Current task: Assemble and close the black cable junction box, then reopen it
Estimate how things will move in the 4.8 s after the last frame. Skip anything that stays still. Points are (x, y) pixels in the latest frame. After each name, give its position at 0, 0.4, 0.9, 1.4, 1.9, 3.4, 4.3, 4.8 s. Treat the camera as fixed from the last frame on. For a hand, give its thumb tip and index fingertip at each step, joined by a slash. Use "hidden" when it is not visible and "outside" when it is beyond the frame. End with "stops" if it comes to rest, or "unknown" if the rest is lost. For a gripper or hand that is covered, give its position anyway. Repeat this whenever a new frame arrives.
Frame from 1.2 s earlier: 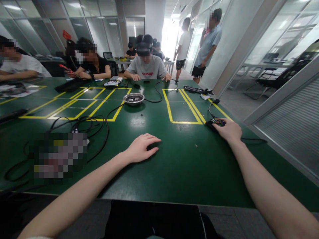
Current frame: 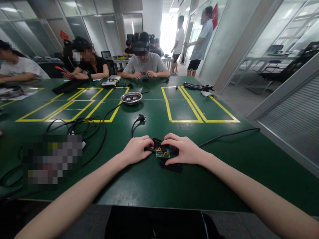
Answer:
black power cable with inline green circuit board: (163, 153) (160, 145) (159, 144) (159, 144) (159, 144) (162, 152) (160, 149) (161, 149)
black junction box lid: (157, 143) (158, 137) (158, 135) stops
black junction box base shell: (170, 166) (167, 159) (161, 158) (161, 153) (164, 156) (161, 153) stops
left hand: (150, 150)/(152, 148) (148, 144)/(150, 142) (148, 143)/(152, 141) (149, 144)/(154, 139) (157, 153)/(156, 139) (149, 150)/(147, 152) stops
right hand: (164, 165)/(161, 147) (171, 156)/(173, 155) (164, 151)/(163, 154) (166, 143)/(167, 143) (167, 143)/(167, 146) (171, 145)/(181, 152) (170, 146)/(172, 151) (170, 147)/(172, 152)

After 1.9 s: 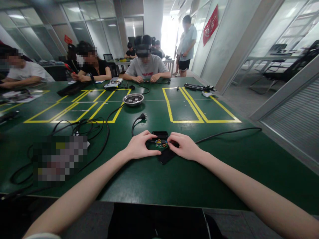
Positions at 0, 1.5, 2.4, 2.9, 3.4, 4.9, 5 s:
black power cable with inline green circuit board: (161, 144) (163, 152) (161, 149) stops
black junction box lid: (159, 135) (159, 135) (159, 135) (159, 135) (159, 135) (161, 143) (161, 142)
left hand: (159, 153)/(157, 139) (150, 150)/(149, 152) (150, 149)/(150, 150) (151, 149)/(151, 152) (155, 154)/(152, 153) (156, 154)/(159, 139) (156, 154)/(159, 139)
right hand: (169, 144)/(169, 146) (173, 145)/(183, 152) (171, 146)/(174, 151) (172, 147)/(174, 152) (171, 146)/(175, 151) (169, 144)/(165, 143) (169, 145)/(166, 144)

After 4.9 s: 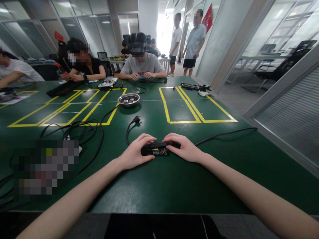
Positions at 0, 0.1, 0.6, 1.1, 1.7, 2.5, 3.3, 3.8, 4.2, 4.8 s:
black junction box lid: (158, 145) (158, 144) (159, 146) (160, 149) stops
left hand: (153, 156)/(156, 141) (153, 157)/(156, 142) (154, 158)/(157, 146) (154, 157)/(157, 148) (154, 156)/(155, 148) (153, 154)/(151, 152) (158, 158)/(159, 149) (161, 159)/(159, 149) (161, 154)/(157, 154) (161, 158)/(156, 151)
right hand: (167, 146)/(163, 145) (167, 147)/(164, 146) (169, 152)/(167, 148) (171, 157)/(167, 151) (169, 155)/(157, 147) (166, 154)/(158, 149) (160, 159)/(163, 154) (160, 160)/(161, 151) (164, 153)/(157, 146) (161, 157)/(161, 150)

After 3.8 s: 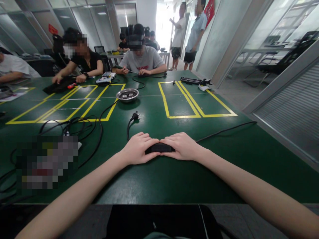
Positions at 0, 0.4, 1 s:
right hand: (160, 154)/(160, 146) (163, 148)/(157, 141) (160, 151)/(161, 145)

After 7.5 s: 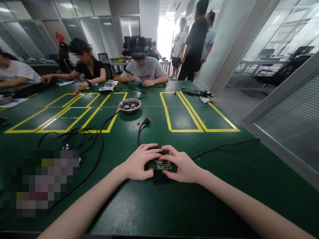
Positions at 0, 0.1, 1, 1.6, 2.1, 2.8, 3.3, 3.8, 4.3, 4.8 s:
black power cable with inline green circuit board: (163, 165) (164, 164) (161, 159) (160, 158) (160, 157) (160, 156) (160, 156) (160, 156) (162, 160) (161, 164)
black junction box lid: (152, 163) (153, 163) (159, 145) stops
black junction box base shell: (162, 178) (162, 178) (166, 174) (162, 171) (162, 170) stops
left hand: (151, 171)/(164, 158) (156, 171)/(164, 156) (154, 164)/(154, 156) (154, 161)/(154, 154) (155, 161)/(154, 154) (154, 159)/(154, 153) (154, 159)/(154, 152) (151, 157)/(152, 154) (144, 159)/(146, 160) (144, 163)/(142, 165)
right hand: (165, 172)/(159, 161) (163, 170)/(159, 162) (167, 169)/(161, 156) (163, 166)/(159, 154) (162, 165)/(161, 155) (161, 165)/(159, 149) (161, 163)/(159, 150) (175, 156)/(173, 155) (179, 158)/(176, 159) (179, 163)/(179, 164)

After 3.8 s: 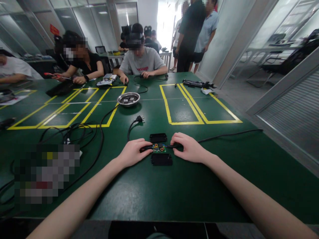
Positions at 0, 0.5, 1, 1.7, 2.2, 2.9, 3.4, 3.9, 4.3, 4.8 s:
black power cable with inline green circuit board: (159, 148) (161, 152) (160, 155) (160, 152) stops
black junction box lid: (158, 137) (158, 137) (158, 137) (158, 137) (158, 137) (158, 137) (158, 138) (160, 142) stops
left hand: (151, 150)/(152, 146) (144, 152)/(145, 152) (143, 155)/(141, 157) (148, 153)/(151, 153) (149, 153)/(150, 157) (156, 158)/(152, 154) (155, 159)/(154, 137) (154, 159)/(155, 143) (154, 158)/(157, 138) (153, 159)/(158, 139)
right hand: (174, 148)/(172, 148) (178, 150)/(175, 151) (178, 155)/(178, 156) (170, 148)/(170, 153) (170, 149)/(170, 153) (169, 147)/(173, 153) (167, 144)/(161, 137) (168, 145)/(162, 136) (167, 146)/(163, 139) (168, 146)/(163, 140)

